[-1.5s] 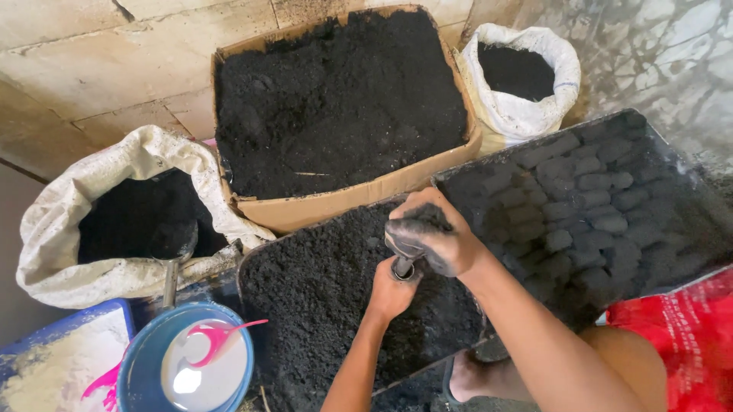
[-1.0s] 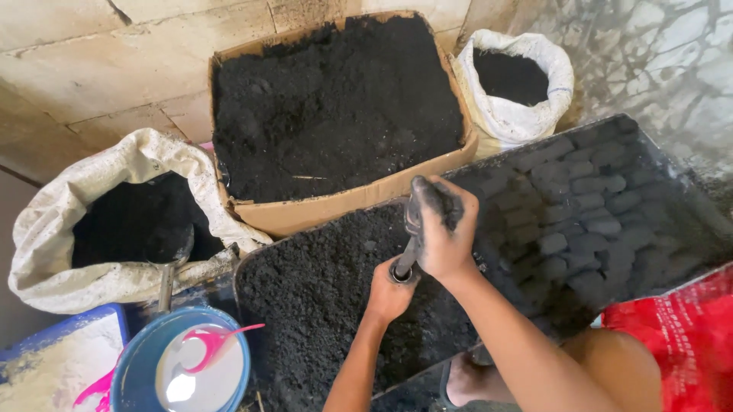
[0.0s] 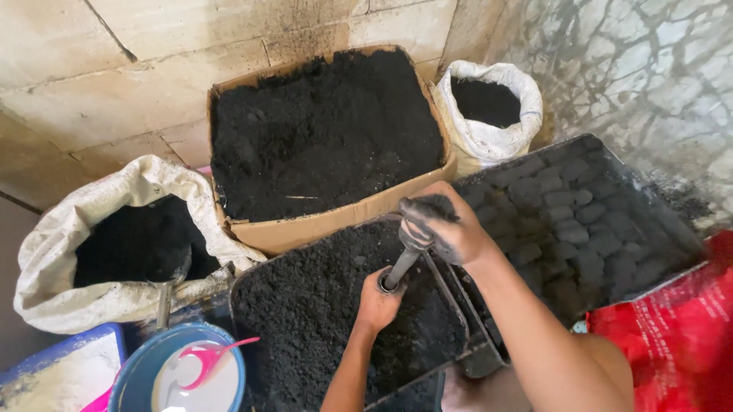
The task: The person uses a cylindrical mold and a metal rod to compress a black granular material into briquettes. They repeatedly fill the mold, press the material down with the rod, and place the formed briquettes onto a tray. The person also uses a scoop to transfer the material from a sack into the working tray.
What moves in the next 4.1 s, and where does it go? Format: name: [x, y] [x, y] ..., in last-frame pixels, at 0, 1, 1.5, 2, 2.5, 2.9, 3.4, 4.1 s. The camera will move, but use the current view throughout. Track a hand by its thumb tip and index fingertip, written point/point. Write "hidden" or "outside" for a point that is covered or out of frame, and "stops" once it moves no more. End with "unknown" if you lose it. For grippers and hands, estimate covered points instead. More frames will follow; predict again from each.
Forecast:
metal tamping rod: [407, 259] [379, 265] [368, 252] [403, 266] [401, 255] [391, 262] [388, 266] [384, 260]
right hand: [410, 208]/[415, 217] [355, 222]/[363, 229] [378, 198]/[367, 232] [382, 214]/[411, 258] [408, 178]/[399, 212] [369, 231]/[372, 224] [380, 232]/[375, 225] [368, 231]/[381, 213]

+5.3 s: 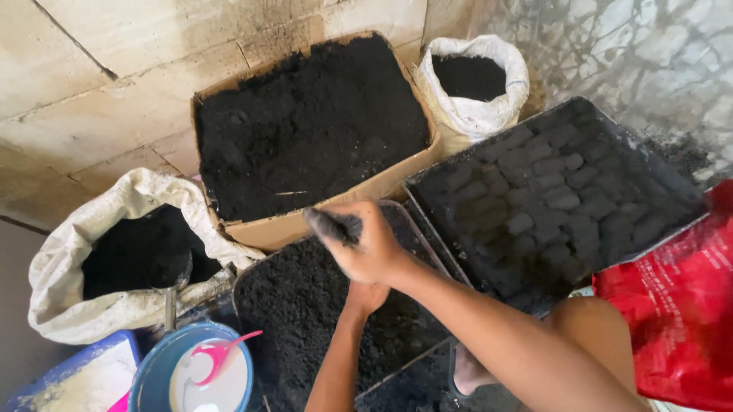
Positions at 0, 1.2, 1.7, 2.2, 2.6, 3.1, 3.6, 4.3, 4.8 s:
metal tamping rod: hidden [380, 258] [374, 256] [382, 238] [365, 252] [367, 245] [366, 244] stops
right hand: [310, 218]/[322, 246] [378, 174]/[376, 212] [334, 221]/[360, 247] [364, 179]/[393, 226] [338, 225]/[338, 220] [339, 214]/[339, 216] [328, 208]/[352, 234] [331, 204]/[346, 215] [326, 208]/[353, 229]

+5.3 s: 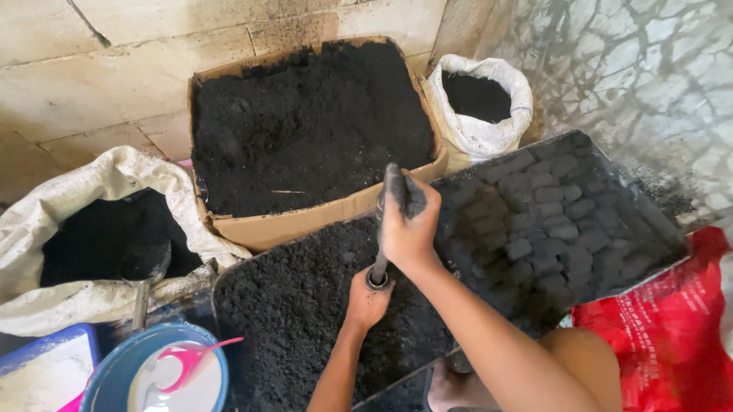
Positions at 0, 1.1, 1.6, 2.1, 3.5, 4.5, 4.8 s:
metal tamping rod: [383, 255] [367, 267] [379, 251] [387, 255] [376, 267] [394, 247] [388, 257]
right hand: [393, 170]/[384, 212] [376, 198]/[375, 246] [393, 179]/[392, 201] [394, 192]/[392, 210] [402, 183]/[381, 215] [404, 159]/[403, 206] [376, 201]/[382, 223]

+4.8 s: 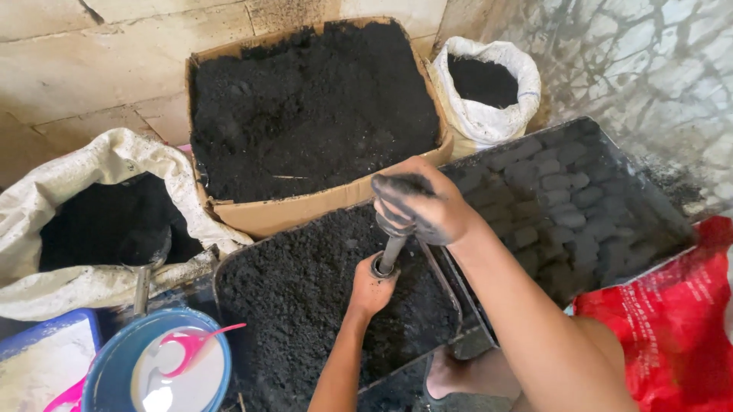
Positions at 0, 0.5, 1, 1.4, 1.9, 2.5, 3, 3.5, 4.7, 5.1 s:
metal tamping rod: [395, 243] [385, 251] [379, 249] [384, 241] [393, 240] [396, 243] [379, 233] hidden [379, 246] [381, 247]
right hand: [383, 185]/[389, 208] [398, 180]/[381, 221] [381, 179]/[376, 218] [365, 195]/[376, 224] [393, 159]/[396, 210] [403, 198]/[396, 195] [385, 191]/[376, 231] [385, 174]/[372, 213] [401, 181]/[383, 219] [410, 184]/[392, 225]

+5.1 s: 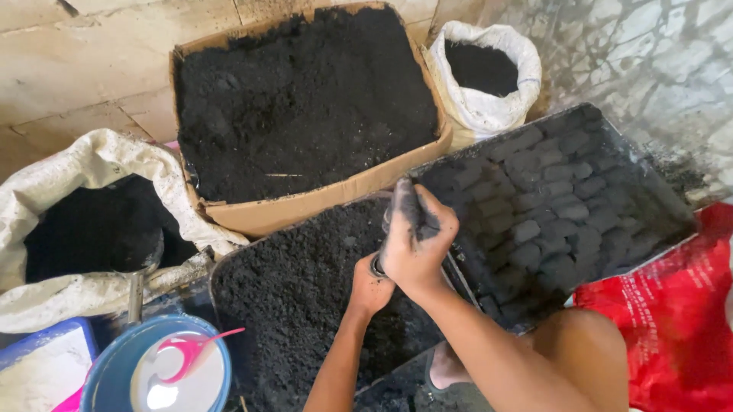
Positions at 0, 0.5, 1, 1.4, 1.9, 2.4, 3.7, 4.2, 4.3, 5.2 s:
metal tamping rod: [381, 254] [397, 247] [391, 253] [406, 233] [392, 250] [381, 253] [384, 251] [381, 254] [383, 249] [386, 247]
right hand: [410, 186]/[392, 229] [377, 186]/[394, 239] [364, 205]/[386, 248] [390, 176]/[419, 212] [368, 203]/[382, 237] [377, 187]/[372, 217] [395, 177]/[387, 223] [384, 210]/[368, 203] [382, 191]/[374, 211] [369, 195]/[371, 215]

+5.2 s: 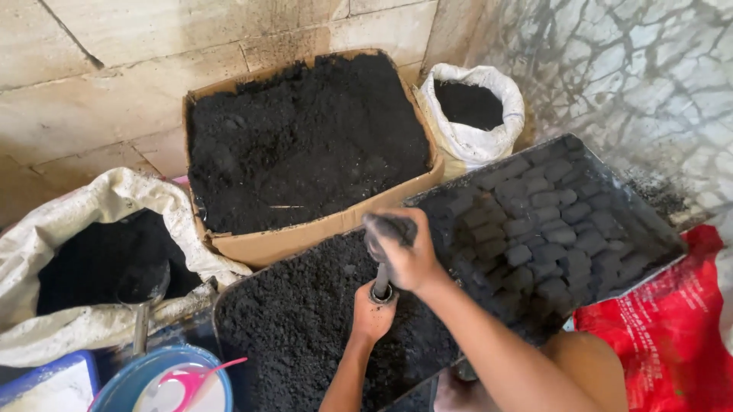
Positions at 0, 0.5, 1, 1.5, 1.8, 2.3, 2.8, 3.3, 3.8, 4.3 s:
metal tamping rod: [384, 270] [379, 279] [375, 281] [386, 272] [374, 287] [397, 273] [378, 277] [379, 272] stops
right hand: [367, 221]/[369, 240] [371, 216]/[371, 239] [377, 213]/[371, 234] [368, 219]/[389, 255] [347, 265]/[390, 281] [403, 223]/[416, 259] [359, 232]/[373, 267] [365, 231]/[378, 257] [362, 230]/[373, 248] [391, 194]/[383, 236]

